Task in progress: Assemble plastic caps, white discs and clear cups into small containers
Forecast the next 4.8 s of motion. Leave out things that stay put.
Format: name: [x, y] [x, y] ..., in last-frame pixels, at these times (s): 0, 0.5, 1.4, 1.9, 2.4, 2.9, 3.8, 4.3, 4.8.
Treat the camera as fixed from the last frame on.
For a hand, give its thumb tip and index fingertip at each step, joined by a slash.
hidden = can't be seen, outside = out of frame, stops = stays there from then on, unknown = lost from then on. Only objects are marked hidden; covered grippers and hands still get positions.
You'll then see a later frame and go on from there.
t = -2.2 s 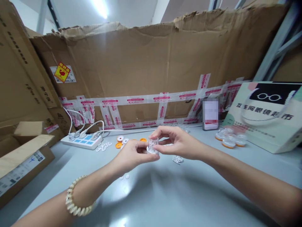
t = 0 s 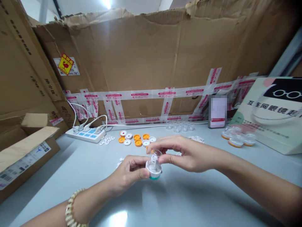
clear container with teal cap: [154, 167] [153, 164] [149, 151] [148, 154] [149, 158] [149, 152] [147, 146] [211, 138] [217, 136]
left hand: [152, 173]/[160, 173] [153, 170]/[161, 167] [145, 156]/[153, 148] [152, 160]/[157, 151] [155, 159]/[158, 156] [151, 157]/[153, 149] [148, 154]/[145, 143] [151, 160]/[155, 154] [149, 162]/[156, 162]
right hand: [157, 161]/[147, 160] [158, 160]/[151, 162] [156, 156]/[145, 141] [153, 158]/[143, 145] [149, 162]/[142, 149] [151, 162]/[143, 141] [151, 154]/[147, 137] [207, 141]/[204, 133] [218, 134]/[214, 135]

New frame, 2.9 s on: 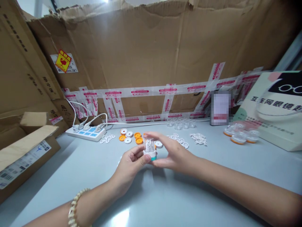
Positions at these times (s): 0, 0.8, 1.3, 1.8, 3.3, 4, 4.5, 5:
clear container with teal cap: [150, 150] [149, 144] [213, 135] [219, 133] [227, 133] stops
left hand: [153, 155]/[154, 147] [150, 152]/[147, 141] [152, 158]/[156, 152] [150, 160]/[158, 160] [137, 159]/[141, 159] [104, 146]/[104, 146] [111, 140]/[112, 141] [121, 139]/[120, 140]
right hand: [152, 160]/[144, 138] [153, 152]/[148, 134] [210, 138]/[207, 130] [221, 131]/[216, 132] [199, 150]/[191, 147] [180, 154]/[173, 152] [179, 150]/[174, 150] [180, 152]/[175, 152]

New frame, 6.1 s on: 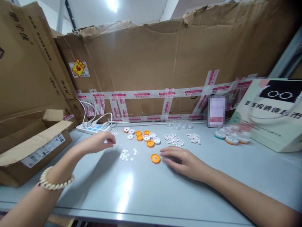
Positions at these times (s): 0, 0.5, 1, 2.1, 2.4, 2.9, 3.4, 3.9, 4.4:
left hand: [114, 144]/[115, 146] [111, 149]/[111, 151] [120, 142]/[120, 144] [151, 154]/[154, 158] [149, 153]/[152, 156] [148, 156]/[153, 156] [150, 157]/[154, 157] [149, 157]/[153, 158] [136, 140]/[137, 141]
right hand: [167, 160]/[159, 157] [167, 158]/[160, 157] [164, 158]/[159, 154] [155, 159]/[152, 148] [155, 159]/[152, 149] [155, 157]/[151, 154] [156, 158]/[151, 156] [155, 159]/[150, 158] [155, 158]/[152, 158]

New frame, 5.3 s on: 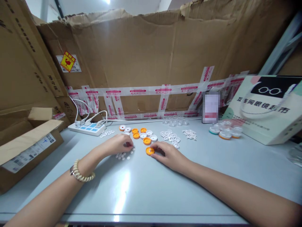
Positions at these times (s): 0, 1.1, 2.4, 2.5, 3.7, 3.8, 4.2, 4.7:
tiny white gear: [133, 148] [147, 151] [148, 152] [148, 152] hidden hidden hidden hidden
left hand: [129, 148]/[132, 149] [143, 151]/[146, 153] [131, 149]/[132, 151] [129, 148]/[131, 151] [146, 159]/[149, 159] stops
right hand: [153, 154]/[150, 152] [152, 156]/[150, 153] [158, 147]/[154, 144] [159, 144]/[155, 142] [155, 152]/[151, 155] [155, 153]/[151, 156] [155, 153]/[151, 156] [157, 156]/[151, 157]

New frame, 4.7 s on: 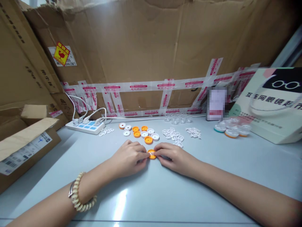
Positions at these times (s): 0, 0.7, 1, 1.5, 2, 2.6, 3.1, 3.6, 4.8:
orange plastic cap: [152, 154] [152, 154] [152, 155] [152, 154] [153, 154] [152, 154] [152, 154] [152, 154] [156, 149]
white round cap insert: [144, 134] [144, 134] [144, 134] [144, 134] [144, 134] [144, 134] [144, 133] [145, 141] [153, 144]
left hand: [145, 159]/[152, 159] [146, 158]/[152, 159] [146, 158]/[152, 158] [148, 156]/[152, 155] [148, 157]/[153, 157] [140, 138]/[143, 134] [145, 136]/[147, 132] [145, 144]/[151, 136] [153, 148]/[156, 136]
right hand: [160, 157]/[152, 158] [160, 157]/[156, 159] [157, 156]/[154, 155] [156, 158]/[153, 156] [156, 159]/[153, 158] [154, 161]/[154, 148] [154, 161]/[154, 147] [153, 159]/[151, 152] [155, 154]/[150, 149]

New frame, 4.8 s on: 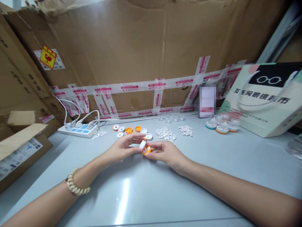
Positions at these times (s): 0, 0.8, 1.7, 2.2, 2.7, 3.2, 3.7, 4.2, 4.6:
white round cap insert: [143, 146] [143, 147] [144, 146] [145, 148] [143, 150] [143, 149] [142, 150] stops
left hand: [143, 149]/[147, 137] [143, 151]/[147, 140] [144, 151]/[145, 141] [144, 153]/[145, 144] [144, 155]/[143, 147] [145, 154]/[146, 147] [145, 155]/[145, 149] [144, 157]/[145, 153] [143, 157]/[146, 151]
right hand: [144, 155]/[141, 150] [144, 154]/[140, 148] [146, 153]/[141, 145] [146, 156]/[147, 131] [143, 157]/[142, 146] [145, 154]/[145, 145] [145, 155]/[144, 146] [147, 155]/[147, 146] [184, 122]/[183, 123]

